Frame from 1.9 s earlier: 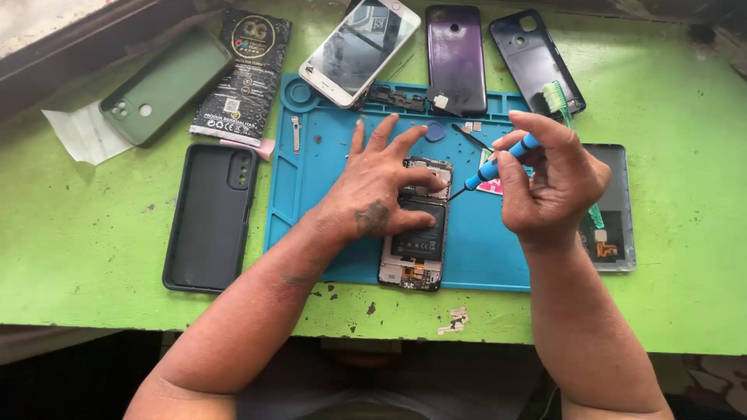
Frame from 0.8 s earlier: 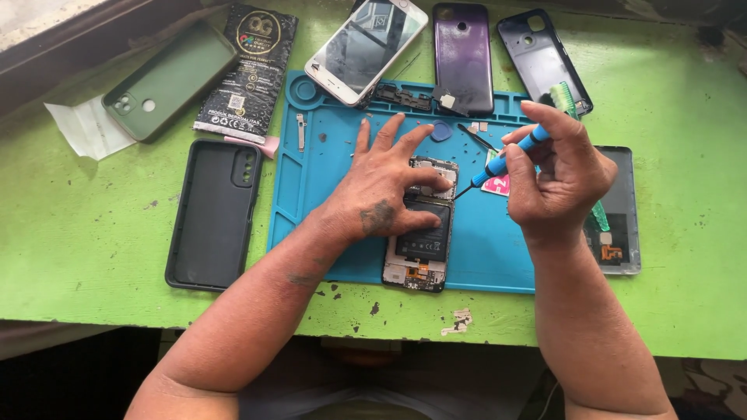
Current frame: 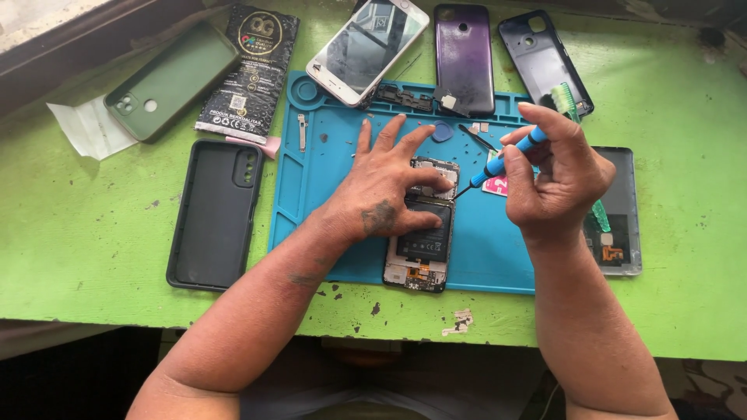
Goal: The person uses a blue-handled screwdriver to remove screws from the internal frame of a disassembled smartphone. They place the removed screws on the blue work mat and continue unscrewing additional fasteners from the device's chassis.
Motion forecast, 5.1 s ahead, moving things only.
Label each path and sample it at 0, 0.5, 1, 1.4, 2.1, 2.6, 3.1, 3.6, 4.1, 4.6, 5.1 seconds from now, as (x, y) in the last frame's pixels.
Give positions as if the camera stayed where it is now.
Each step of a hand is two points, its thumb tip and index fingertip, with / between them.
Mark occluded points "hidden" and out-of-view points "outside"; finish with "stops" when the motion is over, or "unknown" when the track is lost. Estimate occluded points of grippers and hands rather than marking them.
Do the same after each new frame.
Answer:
blue-handled screwdriver: (500, 165) (497, 167) (485, 177) (494, 191) stops
right hand: (515, 141)/(524, 111) (507, 143)/(519, 116) (499, 156)/(502, 134) (493, 176)/(527, 149) (491, 175)/(499, 155) (481, 185)/(501, 155) (493, 176)/(501, 156) (496, 169)/(504, 160) (497, 182)/(500, 158) (492, 177)/(509, 164) (490, 174)/(507, 162)

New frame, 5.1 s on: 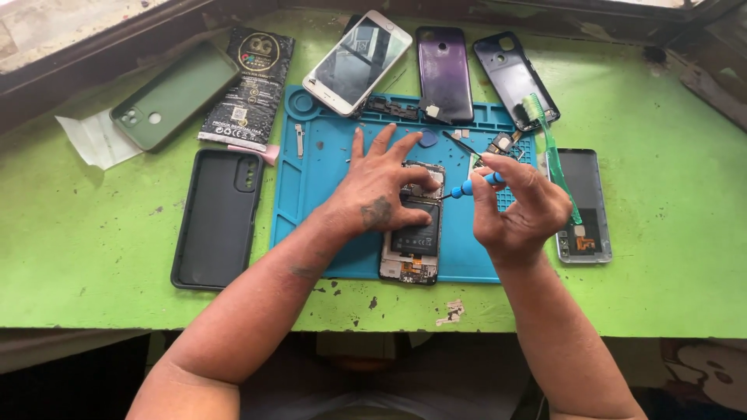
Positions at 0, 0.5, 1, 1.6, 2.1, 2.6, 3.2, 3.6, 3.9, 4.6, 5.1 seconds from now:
blue-handled screwdriver: (474, 186) (475, 183) (513, 173) (453, 113) (418, 133) (419, 127) (419, 125) (421, 124) (449, 115) (502, 117) (497, 137)
left hand: (423, 221)/(428, 192) (423, 221)/(428, 191) (424, 221)/(428, 193) (350, 132)/(369, 125) (279, 105)/(303, 77) (294, 106)/(314, 73) (300, 104)/(323, 73) (308, 104)/(331, 76) (337, 111)/(360, 89) (407, 150)/(413, 126) (435, 171)/(431, 138)
right hand: (473, 170)/(487, 158) (477, 173)/(487, 155) (525, 162)/(569, 127) (476, 95)/(499, 57) (430, 122)/(440, 101) (436, 116)/(446, 95) (437, 116)/(445, 89) (439, 115)/(447, 89) (478, 100)/(493, 77) (541, 102)/(556, 83) (530, 117)/(543, 98)

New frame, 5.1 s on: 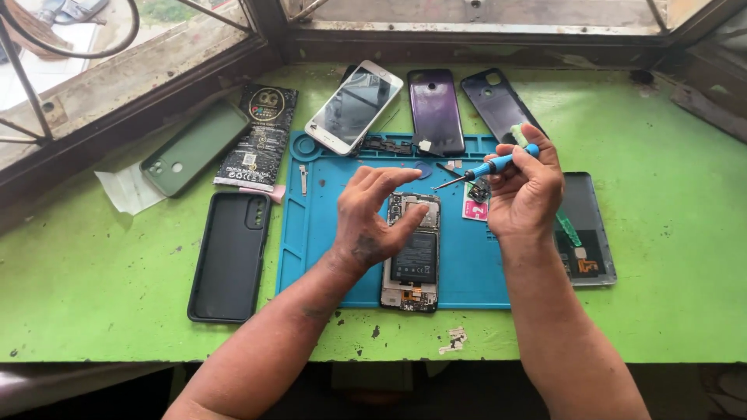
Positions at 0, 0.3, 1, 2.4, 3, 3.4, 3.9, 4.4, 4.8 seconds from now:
left hand: (426, 204)/(419, 174) (426, 203)/(422, 181) (426, 205)/(427, 195) (431, 204)/(422, 199) (427, 200)/(422, 198) (424, 200)/(421, 195) (429, 211)/(422, 206) (432, 219)/(420, 216) (430, 217)/(423, 217)

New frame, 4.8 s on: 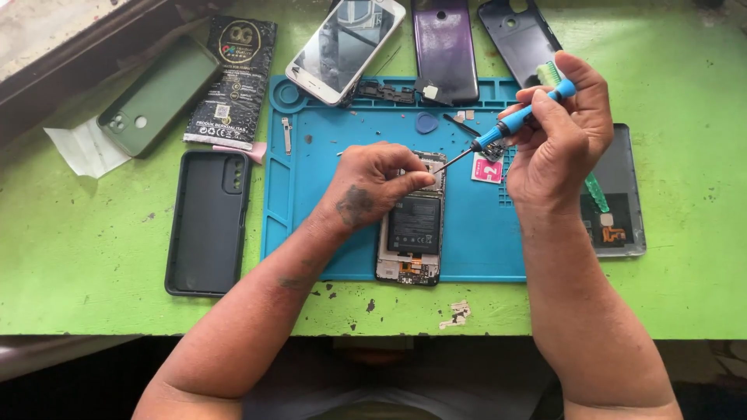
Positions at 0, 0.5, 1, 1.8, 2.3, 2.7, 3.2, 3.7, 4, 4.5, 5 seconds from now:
blue-handled screwdriver: (507, 127) (511, 132) (513, 133) (516, 133) (521, 130) stops
left hand: (433, 179)/(425, 178) (415, 153)/(416, 183) (421, 156)/(419, 185) (423, 161)/(421, 185) (430, 180)/(440, 178) (430, 177)/(440, 176) (430, 174)/(439, 178) (432, 181)/(434, 186) (434, 183)/(437, 191) (434, 182)/(440, 192) (433, 175)/(435, 188)
right hand: (534, 97)/(556, 56) (541, 101)/(569, 59) (543, 107)/(573, 65) (546, 108)/(577, 65) (554, 103)/(586, 62) (560, 104)/(594, 60) (559, 105)/(591, 61) stops

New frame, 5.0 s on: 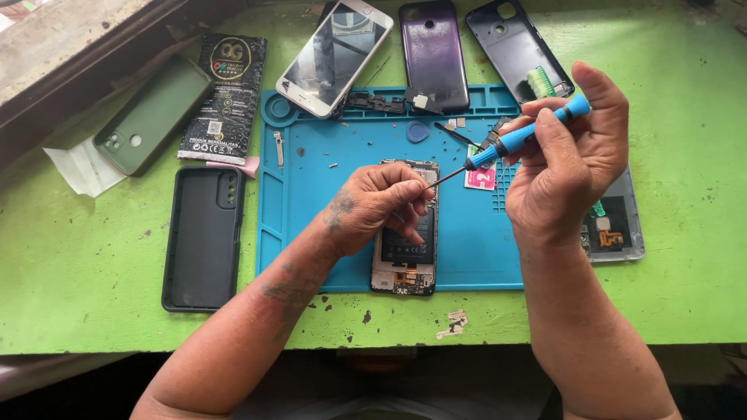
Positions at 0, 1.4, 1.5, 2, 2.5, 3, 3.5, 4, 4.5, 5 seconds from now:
blue-handled screwdriver: (511, 142) (497, 144) (498, 143) (513, 138) (492, 141) (452, 153) (437, 149) (430, 147) (425, 145) (422, 144)
left hand: (423, 186)/(426, 198) (407, 162)/(413, 175) (408, 162)/(414, 175) (404, 157)/(414, 171) (472, 273)/(467, 242) (461, 294)/(486, 229) (467, 292)/(483, 218) (469, 291)/(483, 214) (470, 291)/(479, 212) (472, 292)/(478, 207)
right hand: (540, 115)/(574, 71) (525, 127)/(553, 106) (526, 123)/(554, 103) (545, 118)/(578, 86) (521, 123)/(547, 97) (476, 140)/(492, 115) (449, 135)/(465, 112) (445, 134)/(457, 110) (439, 129)/(450, 107) (437, 127)/(446, 106)

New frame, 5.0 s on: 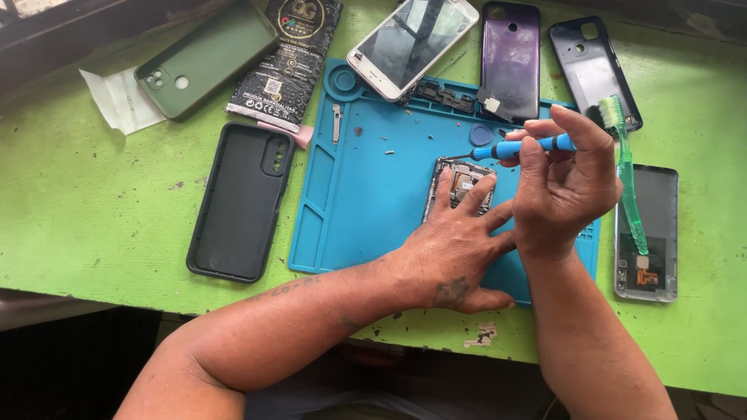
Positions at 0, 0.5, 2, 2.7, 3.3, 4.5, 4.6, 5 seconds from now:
blue-handled screwdriver: (511, 149) (510, 148) (487, 148) (494, 140) (523, 138) (547, 138) stops
left hand: (511, 306)/(535, 223) (511, 306)/(534, 224) (504, 302)/(538, 218) (506, 303)/(537, 227) (509, 304)/(539, 230) (448, 154)/(466, 150) (465, 161)/(480, 173) (473, 166)/(480, 181)
right hand: (530, 135)/(553, 116) (529, 136)/(551, 114) (493, 146)/(507, 97) (493, 135)/(525, 79) (531, 126)/(602, 67) (581, 118)/(615, 76) (578, 123)/(614, 73) (578, 124)/(613, 73)

